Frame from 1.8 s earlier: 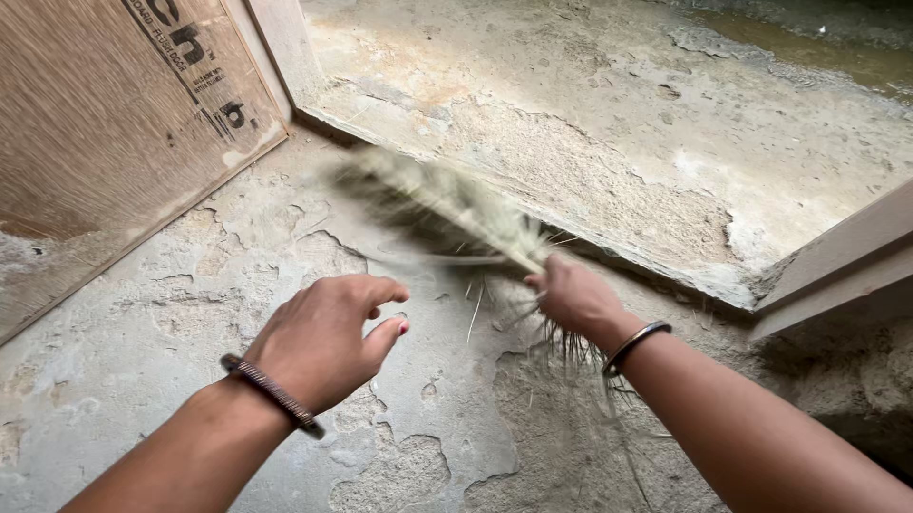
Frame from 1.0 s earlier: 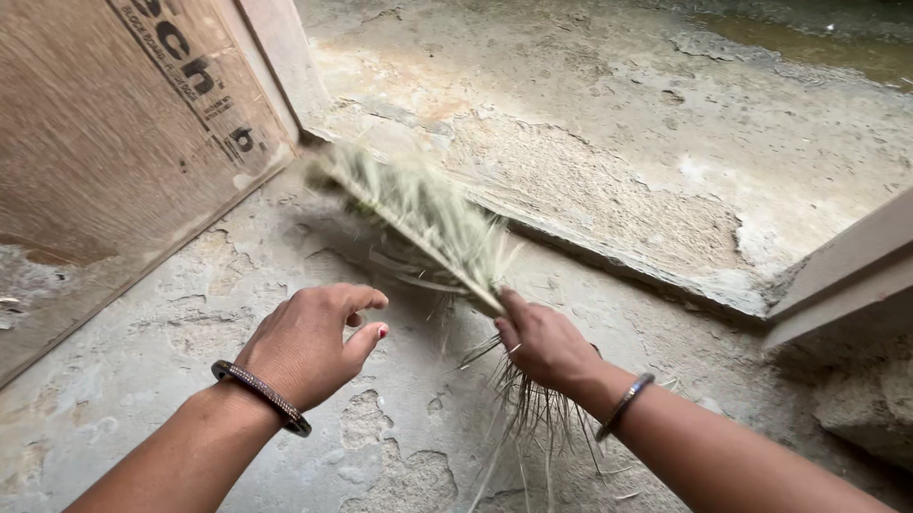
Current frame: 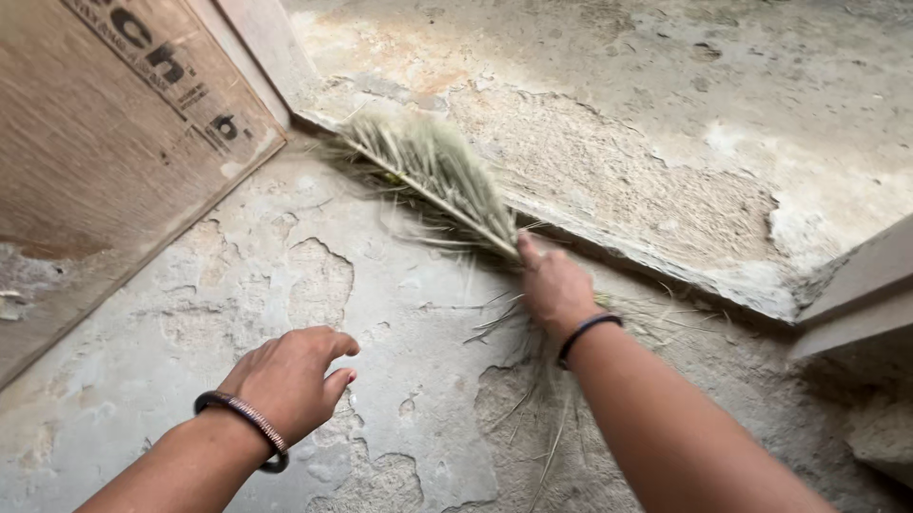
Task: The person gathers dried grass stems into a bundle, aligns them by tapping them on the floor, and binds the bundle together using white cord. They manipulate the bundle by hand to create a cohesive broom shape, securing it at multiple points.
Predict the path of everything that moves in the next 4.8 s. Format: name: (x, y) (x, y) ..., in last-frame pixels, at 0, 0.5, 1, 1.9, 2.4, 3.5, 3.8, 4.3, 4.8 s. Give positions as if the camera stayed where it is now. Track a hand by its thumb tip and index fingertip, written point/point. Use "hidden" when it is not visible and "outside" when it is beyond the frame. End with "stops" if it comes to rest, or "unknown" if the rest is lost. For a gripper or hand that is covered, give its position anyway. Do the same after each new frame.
dried grass broom bundle: (464, 209) (425, 221) (363, 253) (529, 248) (595, 294) (784, 188) (640, 277) (615, 299) (574, 349)
left hand: (350, 375)/(351, 352) (383, 317)/(379, 296) (370, 296)/(373, 286) (430, 298)/(436, 283) (523, 230)/(530, 225) (504, 233)/(517, 229) (518, 246)/(521, 251) (534, 253)/(536, 250) (529, 243)/(538, 228)
right hand: (537, 265)/(519, 233) (500, 299)/(494, 293) (415, 309)/(415, 277) (644, 315)/(615, 280) (721, 400)/(702, 361) (853, 295)/(863, 325) (735, 322)/(721, 305) (703, 359)/(725, 378) (693, 412)/(704, 428)

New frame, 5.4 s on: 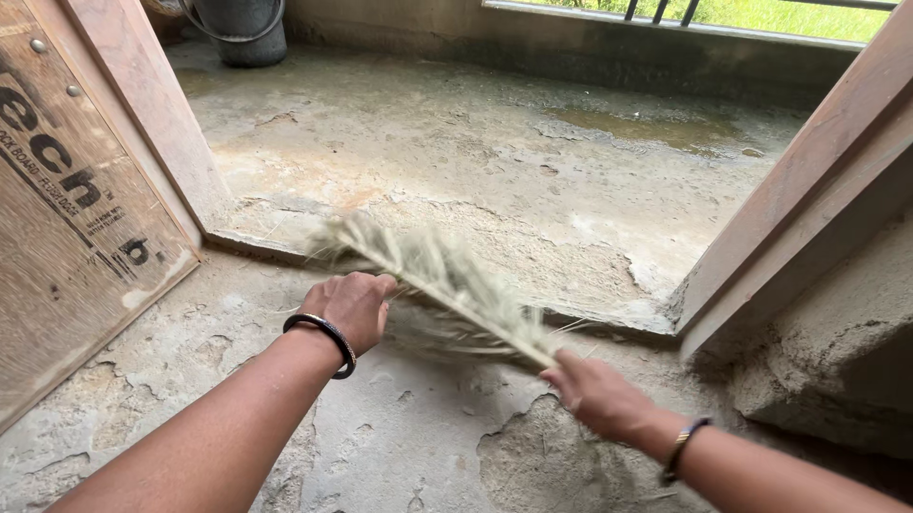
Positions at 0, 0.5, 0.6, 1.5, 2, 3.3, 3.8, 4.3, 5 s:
dried grass broom bundle: (474, 306) (604, 321) (617, 317) (510, 279) (310, 368) (549, 270) (553, 261) (515, 286) (519, 286)
left hand: (381, 305)/(385, 298) (374, 302)/(378, 299) (371, 294)/(380, 296) (345, 323)/(352, 316) (280, 355)/(294, 339) (413, 363)/(408, 342) (464, 343)/(451, 312) (493, 333)/(449, 311) (516, 360)/(513, 333)
right hand: (544, 378)/(553, 388) (705, 368)/(713, 378) (724, 362)/(742, 358) (552, 333)/(565, 346) (371, 380)/(389, 387) (585, 353)/(608, 361) (595, 343)/(615, 334) (563, 356)/(585, 344) (570, 359)/(590, 347)

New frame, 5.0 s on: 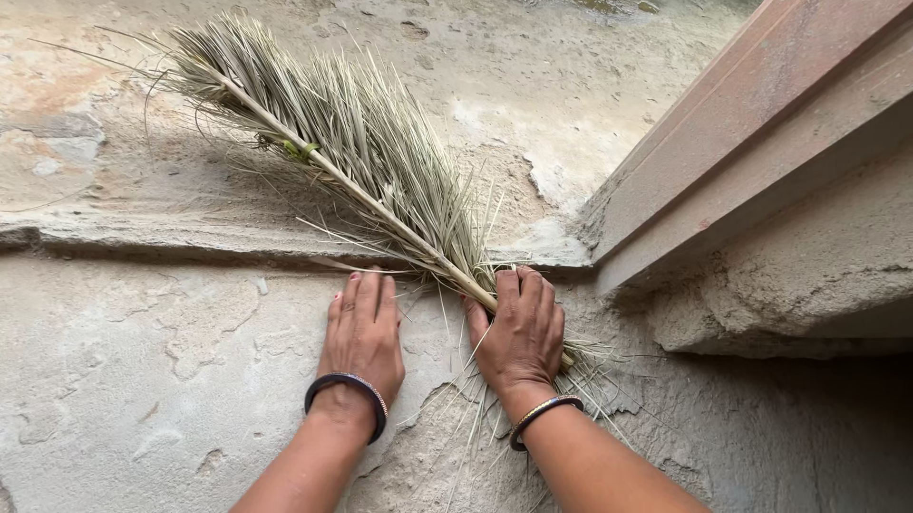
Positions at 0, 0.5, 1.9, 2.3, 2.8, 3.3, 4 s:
left hand: (390, 319)/(382, 276) (367, 304)/(413, 274) (279, 260)/(218, 213) (373, 308)/(352, 265) (352, 290)/(383, 275) (352, 282)/(368, 275) (353, 280)/(365, 271)

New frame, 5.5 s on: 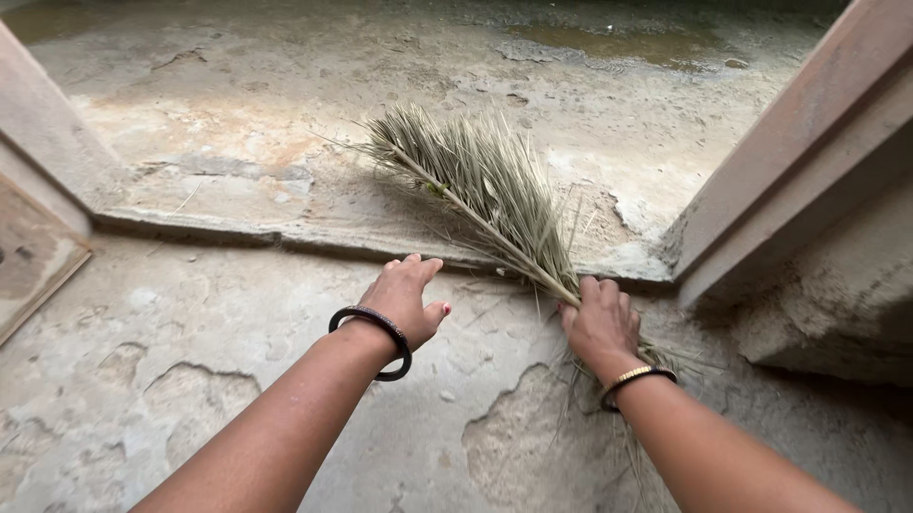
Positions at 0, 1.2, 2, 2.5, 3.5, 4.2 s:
dried grass broom bundle: (502, 228) (501, 185) (345, 287) (395, 331) (323, 345) (497, 227)
left hand: (444, 309)/(435, 263) (230, 269)/(205, 352) (83, 379)/(100, 387) (185, 324)/(205, 322) (283, 322)/(279, 346) (318, 354)/(313, 319)
right hand: (566, 306)/(582, 288) (429, 168)/(416, 192) (298, 315)/(294, 321) (340, 352)/(327, 355) (345, 417)/(367, 392) (602, 225)/(547, 194)

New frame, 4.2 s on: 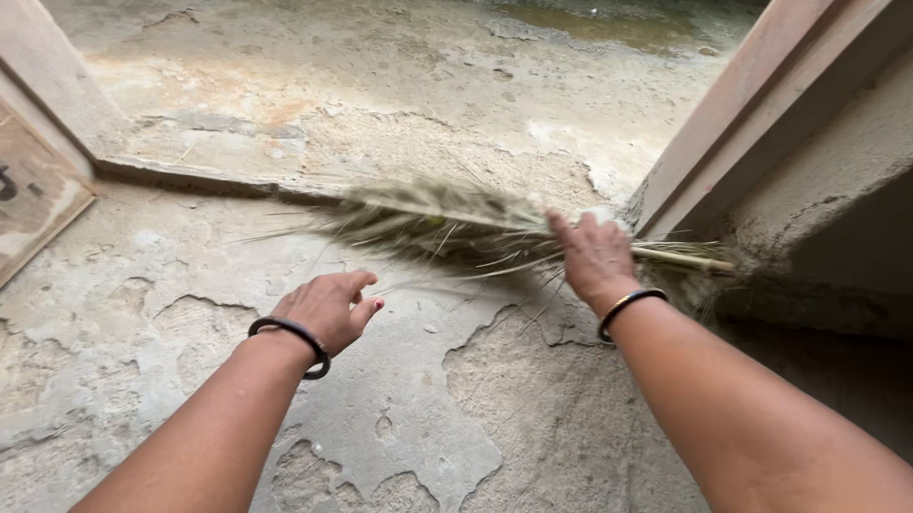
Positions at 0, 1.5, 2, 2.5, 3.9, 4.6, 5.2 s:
dried grass broom bundle: (511, 235) (458, 202) (437, 246) (213, 302) (511, 250) (490, 270) (437, 238)
left hand: (378, 303)/(371, 282) (354, 301)/(347, 269) (342, 296)/(335, 250) (297, 291)/(303, 250) (383, 288)/(384, 253) (378, 297)/(376, 261) (371, 297)/(369, 266)
right hand: (590, 241)/(551, 215) (512, 251)/(501, 222) (487, 260)/(464, 245) (332, 317)/(313, 295) (570, 271)/(546, 241) (554, 298)/(528, 270) (498, 275)/(477, 252)

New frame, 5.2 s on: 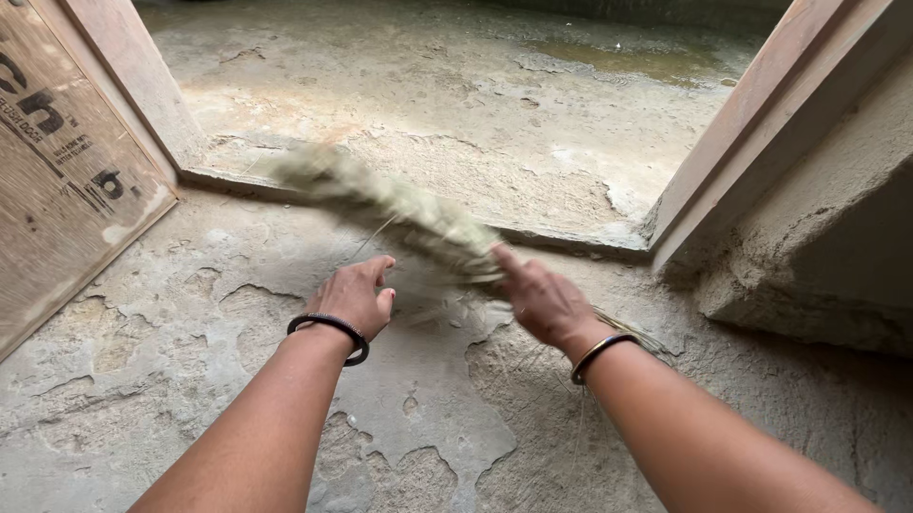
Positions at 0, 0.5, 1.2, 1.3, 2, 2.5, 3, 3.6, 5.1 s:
dried grass broom bundle: (454, 242) (551, 265) (278, 283) (370, 299) (356, 244) (435, 225) (475, 187) outside outside
left hand: (389, 295)/(389, 266) (383, 297)/(381, 267) (371, 263)/(383, 241) (355, 278)/(368, 255) (240, 341)/(242, 307) (265, 266)/(260, 232) (291, 150)/(302, 109) outside (646, 81)/(630, 44)
right hand: (512, 279)/(492, 257) (619, 285)/(595, 261) (440, 306)/(415, 282) (446, 303)/(408, 277) (387, 255)/(378, 249) (485, 251)/(474, 231) (486, 265)/(500, 210) outside outside

